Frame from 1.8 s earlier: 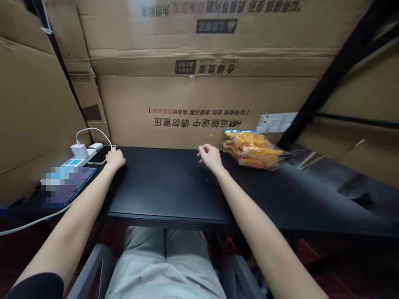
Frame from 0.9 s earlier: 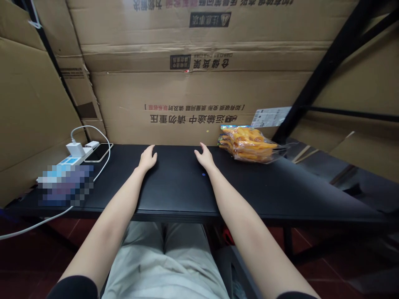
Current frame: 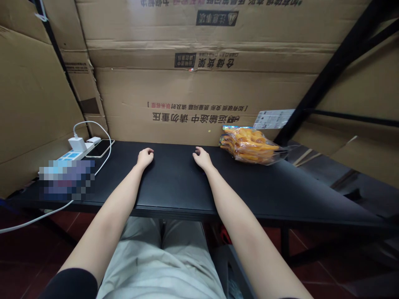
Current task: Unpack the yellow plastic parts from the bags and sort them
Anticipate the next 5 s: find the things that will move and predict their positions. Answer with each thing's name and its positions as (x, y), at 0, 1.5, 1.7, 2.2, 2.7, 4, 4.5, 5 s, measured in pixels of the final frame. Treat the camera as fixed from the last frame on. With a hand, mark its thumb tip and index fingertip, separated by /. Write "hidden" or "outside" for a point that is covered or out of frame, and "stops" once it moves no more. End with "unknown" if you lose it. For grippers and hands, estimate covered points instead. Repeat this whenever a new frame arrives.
clear plastic bag with colorful header: (246, 136) (246, 136) (246, 136) (251, 136) hidden (178, 150) stops
bunch of yellow plastic parts: hidden hidden hidden (252, 137) hidden (176, 150) stops
left hand: (151, 153)/(154, 152) (151, 153)/(156, 153) (151, 154)/(155, 153) (152, 154)/(156, 152) (152, 154)/(156, 153) (167, 156)/(169, 158) (172, 157)/(173, 161) (163, 159)/(166, 154)
right hand: (194, 154)/(193, 148) (244, 134)/(234, 133) (241, 137)/(233, 134) (249, 137)/(235, 134) unknown

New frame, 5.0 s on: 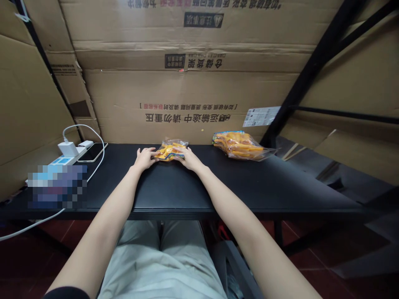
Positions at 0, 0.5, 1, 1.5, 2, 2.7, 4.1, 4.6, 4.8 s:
clear plastic bag with colorful header: (171, 151) (168, 148) (168, 147) (168, 149) (172, 143) (176, 128) (165, 141) (166, 145) (167, 147)
left hand: (158, 161)/(161, 155) (157, 148)/(157, 150) (159, 141)/(159, 143) (162, 152)/(160, 149) (165, 146)/(166, 144) (168, 127)/(168, 129) (153, 144)/(152, 149) (149, 141)/(146, 151) (149, 140)/(146, 152)
right hand: (174, 158)/(170, 149) (178, 154)/(173, 149) (178, 148)/(175, 149) (176, 149)/(177, 146) (180, 142)/(180, 138) (185, 118)/(186, 120) (177, 140)/(179, 143) (180, 138)/(181, 144) (182, 137)/(181, 144)

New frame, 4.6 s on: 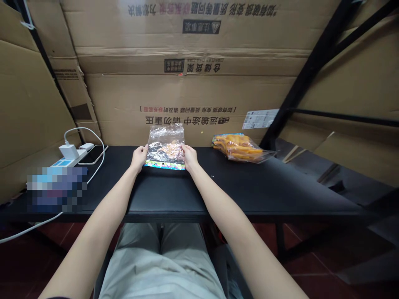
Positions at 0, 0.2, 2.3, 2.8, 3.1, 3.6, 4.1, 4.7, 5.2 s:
clear plastic bag with colorful header: (166, 147) (167, 149) (163, 158) (164, 161) (163, 163) (177, 146) (168, 137) (113, 142) (108, 145)
left hand: (149, 144)/(146, 153) (149, 142)/(146, 154) (150, 145)/(145, 152) (151, 147)/(147, 154) (145, 146)/(142, 152) (176, 175)/(178, 152) (157, 156)/(173, 147) (114, 156)/(123, 149) (123, 158)/(120, 152)
right hand: (179, 141)/(180, 147) (181, 139)/(181, 146) (178, 145)/(177, 144) (178, 143)/(179, 150) (175, 144)/(177, 152) (199, 139)/(194, 141) (192, 137)/(190, 138) (181, 142)/(180, 143) (181, 146)/(180, 144)

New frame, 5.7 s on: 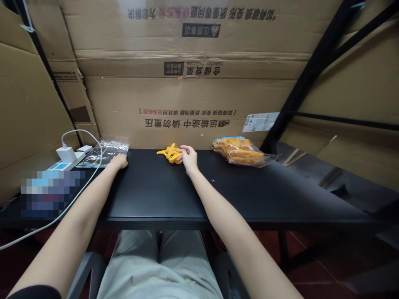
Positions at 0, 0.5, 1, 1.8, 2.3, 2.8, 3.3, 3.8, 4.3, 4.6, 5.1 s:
clear plastic bag with colorful header: (106, 154) (106, 154) (105, 154) (104, 155) (102, 154) (104, 153) (105, 139) (113, 132) (103, 144) (99, 142) (97, 145)
left hand: (125, 162)/(127, 157) (131, 158)/(126, 156) (147, 159)/(146, 157) (129, 158)/(118, 157) (129, 158)/(118, 156) (128, 157)/(125, 155) (120, 151)/(116, 137) (118, 142)/(124, 130) (117, 153)/(120, 144) (115, 151)/(115, 144) (116, 154)/(112, 150)
right hand: (182, 150)/(180, 147) (176, 158)/(174, 155) stops

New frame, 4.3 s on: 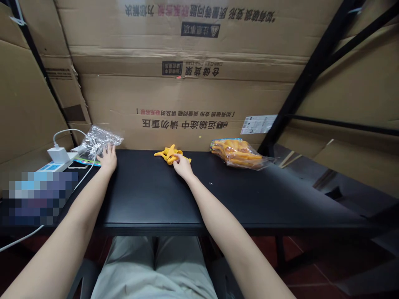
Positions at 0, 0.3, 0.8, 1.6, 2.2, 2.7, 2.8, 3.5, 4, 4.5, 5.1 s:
clear plastic bag with colorful header: (236, 149) (236, 149) (236, 149) (236, 149) (236, 149) (236, 149) (236, 149) (232, 149) (182, 138) (153, 158) (157, 160)
bunch of yellow plastic parts: hidden hidden hidden hidden hidden (237, 149) (237, 149) (233, 149) (182, 137) (153, 157) (159, 158)
left hand: (112, 154)/(116, 145) (110, 152)/(111, 145) (111, 156)/(107, 151) (120, 153)/(112, 148) (118, 155)/(117, 143) (114, 152)/(101, 147) (113, 152)/(100, 148) (117, 150)/(112, 141) (149, 143)/(154, 147) (139, 151)/(147, 151) (144, 152)/(151, 156)
right hand: (175, 162)/(172, 155) (175, 162)/(172, 155) (175, 162)/(172, 155) (178, 157)/(174, 152) (231, 147)/(223, 150) (232, 150)/(221, 151) (232, 149)/(221, 152) (221, 143)/(212, 148) (181, 134)/(171, 145) (169, 148)/(164, 157) (167, 160)/(167, 152)

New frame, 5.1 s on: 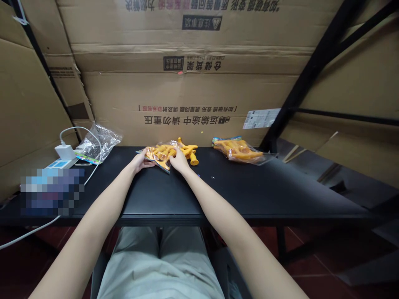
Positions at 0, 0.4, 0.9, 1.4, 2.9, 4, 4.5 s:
clear plastic bag with colorful header: (160, 155) (156, 156) (159, 151) (159, 148) (160, 149) (158, 150) (158, 142)
left hand: (147, 148)/(153, 152) (144, 149)/(148, 148) (146, 148)/(151, 152) (147, 150)/(148, 143) (153, 145)/(153, 141) (154, 146)/(153, 147) (150, 142)/(149, 141)
right hand: (170, 156)/(169, 148) (155, 166)/(155, 153) (166, 152)/(161, 150) (170, 144)/(166, 146) (169, 146)/(165, 146) (169, 144)/(168, 143) (174, 141)/(171, 140)

